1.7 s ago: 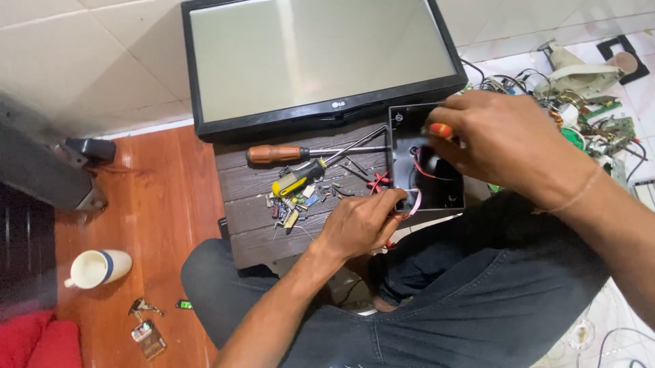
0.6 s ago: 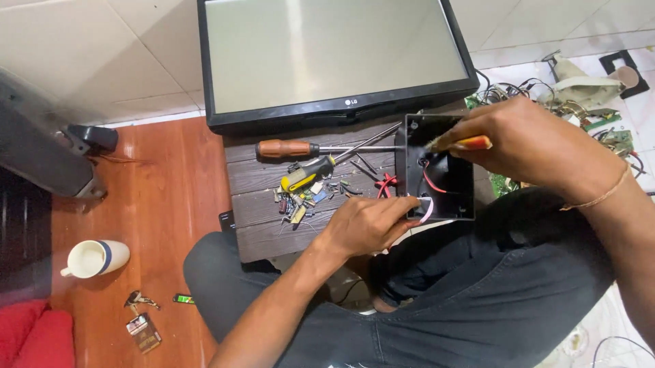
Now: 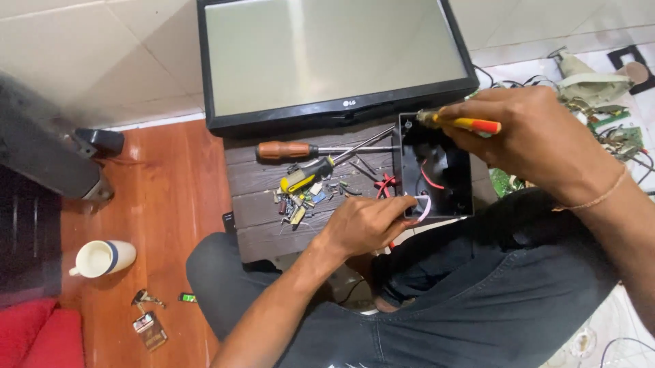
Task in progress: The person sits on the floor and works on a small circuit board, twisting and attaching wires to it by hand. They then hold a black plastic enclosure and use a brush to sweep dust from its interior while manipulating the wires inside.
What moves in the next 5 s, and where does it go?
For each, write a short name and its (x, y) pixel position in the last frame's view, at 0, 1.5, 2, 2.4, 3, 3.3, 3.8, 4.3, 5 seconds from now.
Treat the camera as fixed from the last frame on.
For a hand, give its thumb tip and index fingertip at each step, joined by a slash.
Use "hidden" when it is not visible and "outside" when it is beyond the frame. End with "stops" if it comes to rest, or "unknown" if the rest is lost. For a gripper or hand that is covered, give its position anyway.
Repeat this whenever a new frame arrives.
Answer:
yellow paintbrush with red tip: (458, 123) (448, 115) (439, 132) (491, 106) (441, 137) (486, 107) (485, 114) (501, 94) (487, 101)
right hand: (457, 137)/(439, 112) (442, 129)/(429, 113) (444, 148)/(428, 133) (478, 126)/(472, 102) (441, 151)/(444, 141) (477, 123)/(471, 101) (492, 128)/(474, 107) (480, 119)/(472, 89) (467, 122)/(461, 96)

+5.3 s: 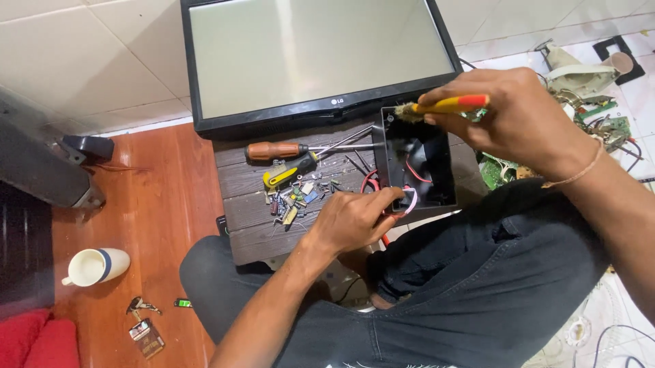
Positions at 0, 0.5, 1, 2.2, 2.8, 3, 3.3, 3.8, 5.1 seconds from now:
yellow paintbrush with red tip: (442, 106) (430, 105) (430, 92) (413, 131) (429, 108) (411, 132) (415, 135) (458, 142) (427, 149)
black plastic enclosure with wires: (419, 158) (419, 158) (418, 160) (412, 165) (412, 167) (409, 165) (409, 165) (414, 158) (404, 143)
left hand: (398, 209)/(397, 194) (399, 210)/(398, 194) (398, 212)/(397, 197) (393, 216)/(398, 197) (393, 218)/(398, 200) (389, 217)/(395, 199) (386, 217)/(392, 198) (386, 214)/(399, 195) (383, 212)/(380, 207)
right hand: (437, 120)/(425, 102) (428, 120)/(419, 101) (415, 110)/(411, 90) (398, 146)/(398, 138) (408, 129)/(409, 122) (402, 147)/(397, 133) (410, 147)/(401, 134) (449, 167)/(437, 150) (419, 170)/(412, 161)

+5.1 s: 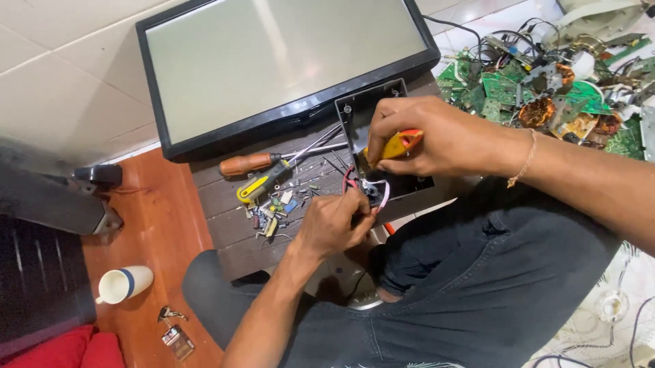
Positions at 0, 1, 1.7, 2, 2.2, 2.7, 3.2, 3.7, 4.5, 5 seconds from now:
yellow paintbrush with red tip: (395, 147) (440, 121) (422, 151) (409, 159) (425, 140) (429, 163) (417, 157) (437, 159) (413, 170) (411, 168)
black plastic enclosure with wires: (381, 138) (386, 139) (379, 141) (383, 141) (391, 141) (394, 146) (398, 152) stops
left hand: (370, 211)/(363, 209) (374, 208)/(362, 207) (345, 187)/(334, 184) (360, 190)/(351, 178) (369, 196)/(359, 187) (367, 201)/(359, 211) (366, 202)/(356, 212) (368, 203)/(355, 212) (375, 201)/(362, 213) (372, 204)/(360, 214)
right hand: (390, 171)/(380, 163) (421, 154)/(414, 129) (417, 179)/(410, 158) (414, 179)/(399, 162) (410, 161)/(431, 140) (421, 189)/(439, 175) (417, 175)/(424, 164) (434, 180)/(455, 164) (420, 195)/(418, 181) (415, 190)/(417, 178)

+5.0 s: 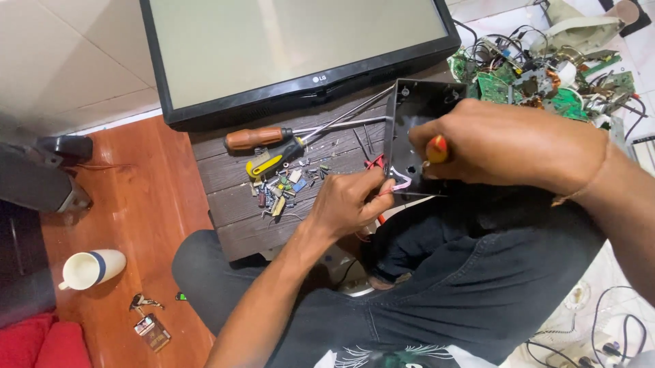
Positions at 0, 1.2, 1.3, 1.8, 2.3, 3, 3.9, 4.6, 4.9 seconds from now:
yellow paintbrush with red tip: (436, 152) (468, 136) (463, 143) (466, 145) (475, 141) (479, 130) (478, 133) (466, 142) (454, 150)
black plastic enclosure with wires: (424, 137) (422, 135) (423, 135) (432, 141) (435, 146) stops
right hand: (438, 175)/(440, 164) (462, 155)/(467, 138) (454, 158)/(460, 140) (449, 165)/(470, 146) (447, 162)/(495, 146) (447, 145)/(500, 133) (457, 140)/(497, 127) (448, 157)/(471, 130) (437, 159)/(457, 155)

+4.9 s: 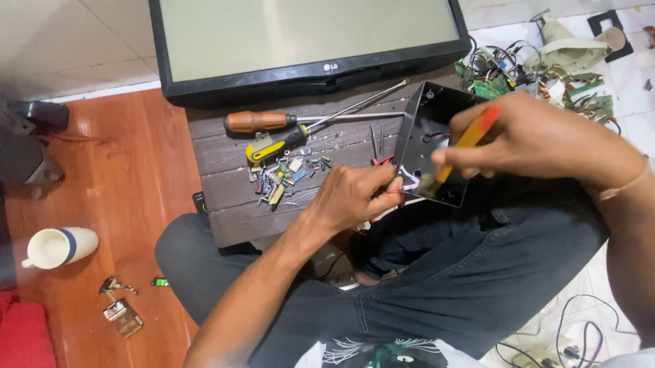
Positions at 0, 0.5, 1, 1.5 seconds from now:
yellow paintbrush with red tip: (461, 146) (534, 90) (476, 125) (468, 133)
right hand: (444, 154)/(462, 151) (508, 82)/(526, 81) (460, 138)/(473, 123) (453, 150)/(469, 137)

